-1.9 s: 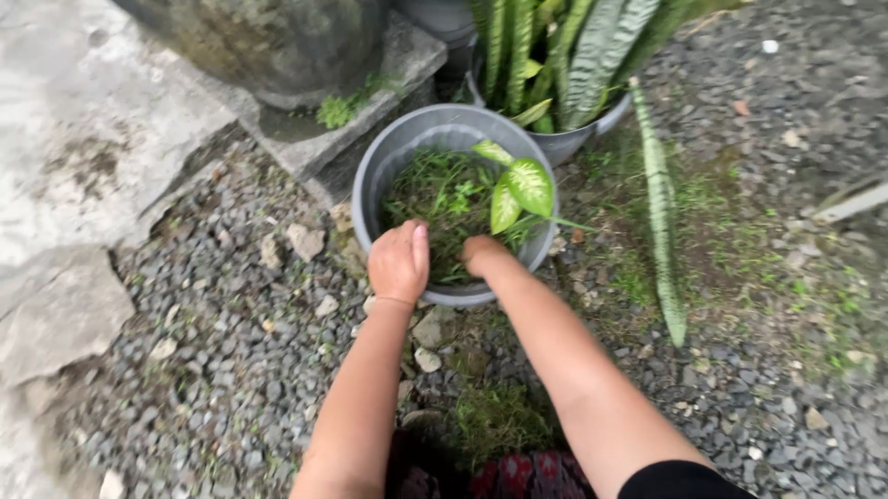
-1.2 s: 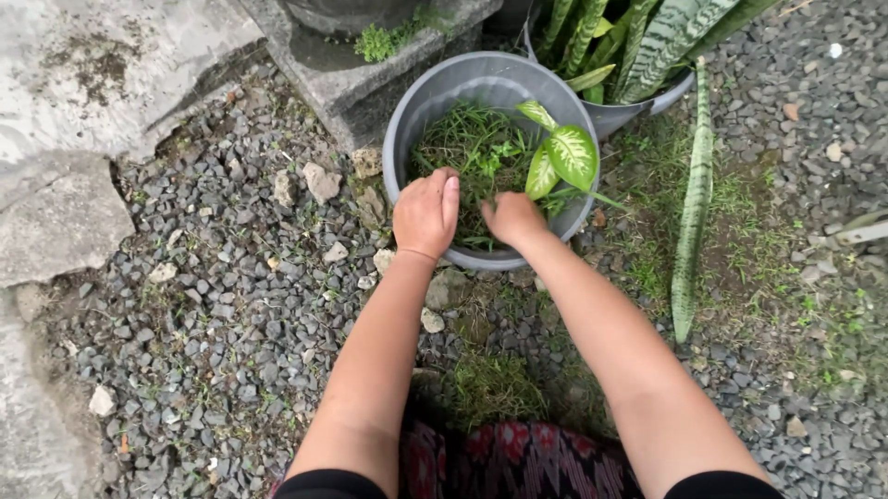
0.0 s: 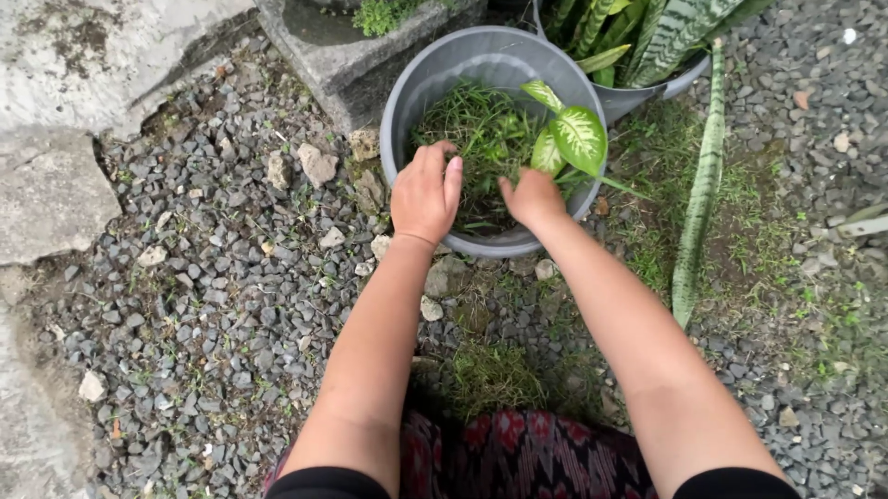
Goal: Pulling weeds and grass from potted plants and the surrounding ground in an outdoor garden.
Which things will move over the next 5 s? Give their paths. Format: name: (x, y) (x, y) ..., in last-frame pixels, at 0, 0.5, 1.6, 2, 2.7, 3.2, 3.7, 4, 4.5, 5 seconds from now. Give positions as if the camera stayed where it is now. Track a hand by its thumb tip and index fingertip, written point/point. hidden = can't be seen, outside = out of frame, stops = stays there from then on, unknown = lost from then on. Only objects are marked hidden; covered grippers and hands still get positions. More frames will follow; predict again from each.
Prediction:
handful of green weeds: (499, 134) (499, 134) (475, 127) (476, 111) (507, 119) (508, 123) (502, 159) (511, 169) (514, 122) (489, 95)
left hand: (458, 160)/(453, 149) (460, 163)/(453, 150) (458, 160)/(452, 153) (465, 161)/(459, 158) (477, 175)/(463, 176) (477, 185)/(465, 176) (420, 154)/(388, 110) (402, 149)/(382, 118) (403, 138)/(387, 113) (402, 140)/(387, 112)
right hand: (499, 180)/(519, 180) (484, 187)/(493, 188) (458, 157)/(456, 161) (463, 134)/(458, 138) (493, 125)/(481, 134) (500, 120)/(489, 131) (508, 178)/(505, 187) (528, 193)/(537, 199) (515, 146)/(519, 163) (451, 136)/(495, 109)

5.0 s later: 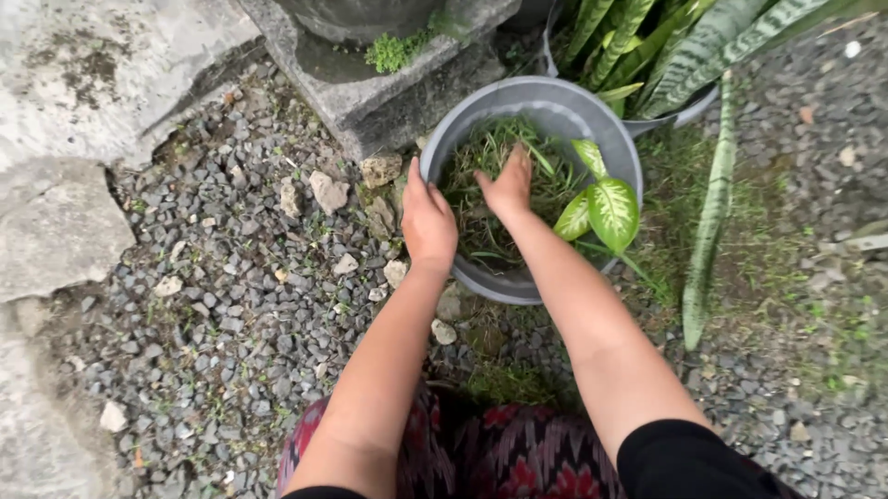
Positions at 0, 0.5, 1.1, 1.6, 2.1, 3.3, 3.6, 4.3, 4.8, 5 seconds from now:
handful of green weeds: (519, 147) (500, 144) (487, 142) (527, 145) (533, 205) (534, 209) (531, 205) (499, 246) (503, 206) (505, 206)
right hand: (474, 174)/(517, 146) (480, 162)/(488, 149) (472, 145)/(474, 139) (511, 155)/(515, 163) (512, 231)/(529, 222) (535, 227)/(533, 199) (532, 215)/(537, 219) (507, 265)/(515, 265) (486, 230)/(515, 198) (510, 221)/(502, 212)

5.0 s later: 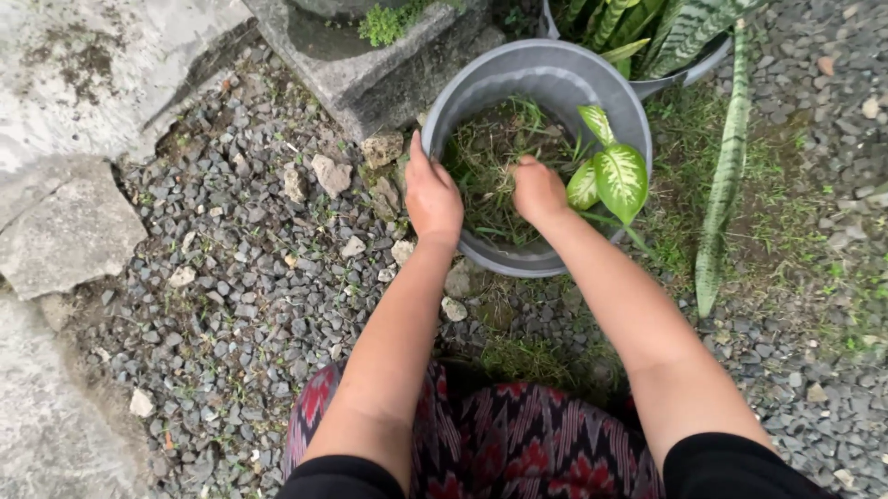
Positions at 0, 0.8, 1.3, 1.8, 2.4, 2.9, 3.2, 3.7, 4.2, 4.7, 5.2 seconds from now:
handful of green weeds: (511, 172) (529, 179) (519, 202) (490, 206) (518, 167) (479, 212) (493, 168) (510, 148) (577, 119) (524, 131) (547, 138)
right hand: (516, 187)/(508, 178) (533, 188)/(527, 182) (541, 223)/(525, 206) (492, 229)/(484, 222) (508, 186)/(518, 194) (491, 229)/(474, 207) (489, 172)/(493, 167) (492, 162)/(495, 168) (533, 130)/(560, 142) (509, 146)/(520, 145) (531, 155)/(538, 165)

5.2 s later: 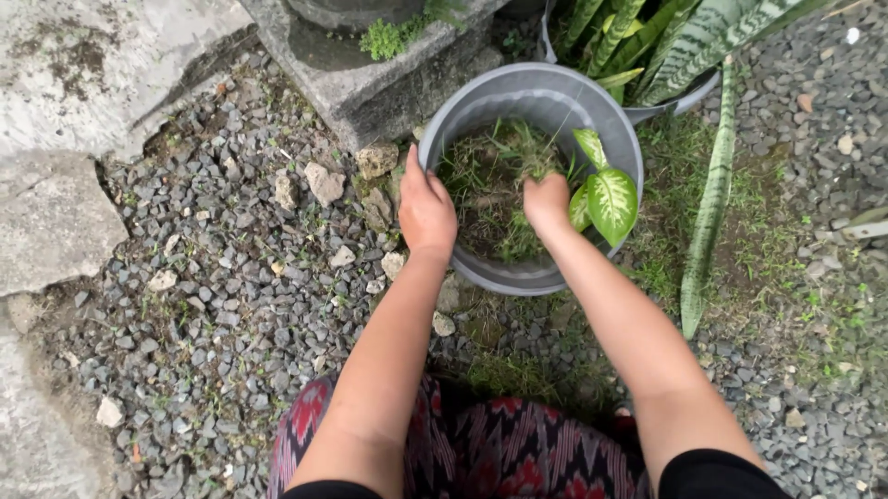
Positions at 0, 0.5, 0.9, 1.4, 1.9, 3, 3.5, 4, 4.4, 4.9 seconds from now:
handful of green weeds: (538, 165) (460, 174) (462, 160) (498, 179) (624, 312) (551, 387) hidden hidden hidden hidden
right hand: (522, 182)/(529, 191) (444, 192)/(469, 149) (457, 175)/(459, 173) (477, 188)/(481, 188) (596, 311)/(599, 313) (593, 408)/(604, 385) (517, 264)/(511, 240) (539, 266)/(543, 250) (543, 246)/(546, 253) (551, 235)/(568, 249)

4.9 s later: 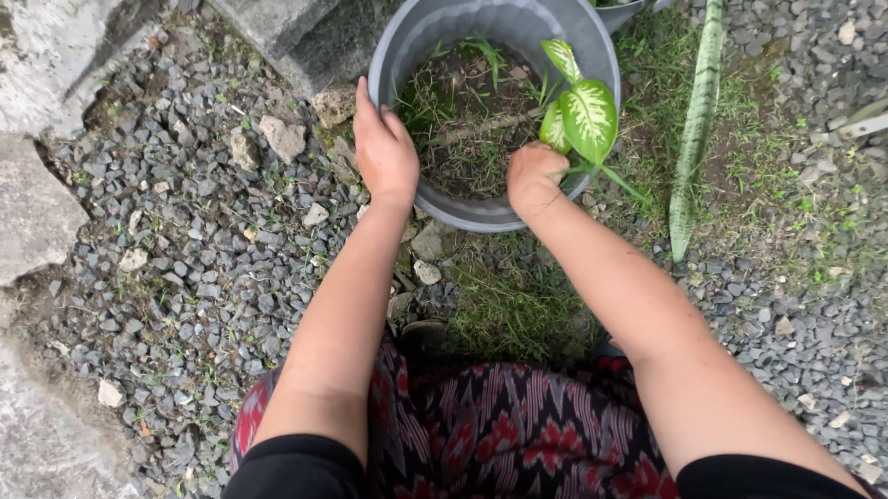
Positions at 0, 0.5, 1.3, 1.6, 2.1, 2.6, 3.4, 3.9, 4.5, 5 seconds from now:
pile of pulled grass: (511, 313) (511, 313) (511, 313) (511, 313) (511, 313) (511, 313) (511, 313) (511, 313) (525, 312) (572, 253)
small tuft of grass: hidden hidden hidden (518, 154) (511, 107) (493, 158) (492, 148) hidden hidden hidden
left hand: (380, 109)/(359, 81) (381, 108)/(360, 81) (379, 109)/(357, 83) (378, 112)/(355, 85) (380, 112)/(359, 84) (378, 109)/(357, 81) (383, 110)/(358, 81) (383, 112)/(362, 82) (386, 120)/(391, 114) (381, 110)/(393, 112)
right hand: (530, 162)/(548, 174) (531, 173)/(540, 182) (534, 176)/(534, 172) (516, 169)/(524, 175) (513, 110)/(515, 141) (466, 172)/(510, 178) (489, 150)/(506, 164) (558, 318)/(562, 294) (533, 352)/(483, 339) (587, 293)/(560, 258)

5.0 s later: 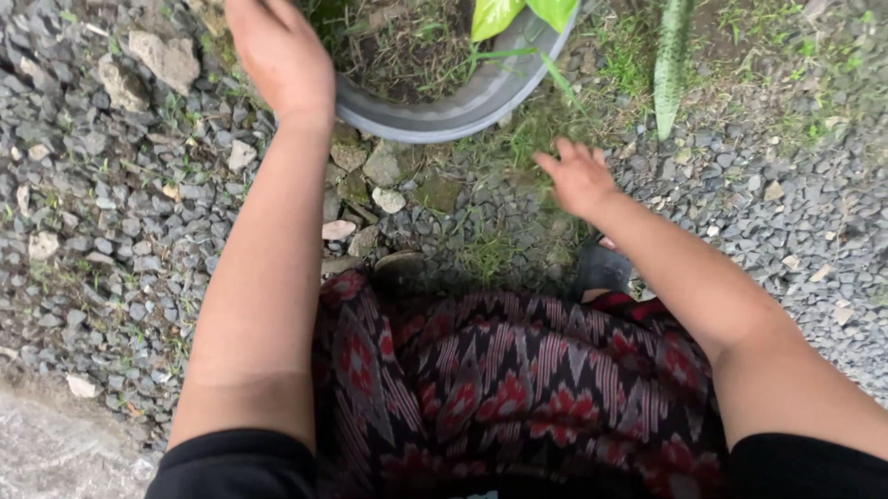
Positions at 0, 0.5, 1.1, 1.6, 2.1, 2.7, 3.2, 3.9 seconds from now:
pile of pulled grass: (544, 150) (549, 169) (563, 169) (535, 162) stops
right hand: (565, 194)/(530, 158) (494, 284)/(489, 283) (515, 207)/(468, 140) (372, 135)/(382, 122) (380, 136)/(387, 131) (465, 146)/(466, 145) (560, 151)/(558, 149) (380, 154)/(374, 117)

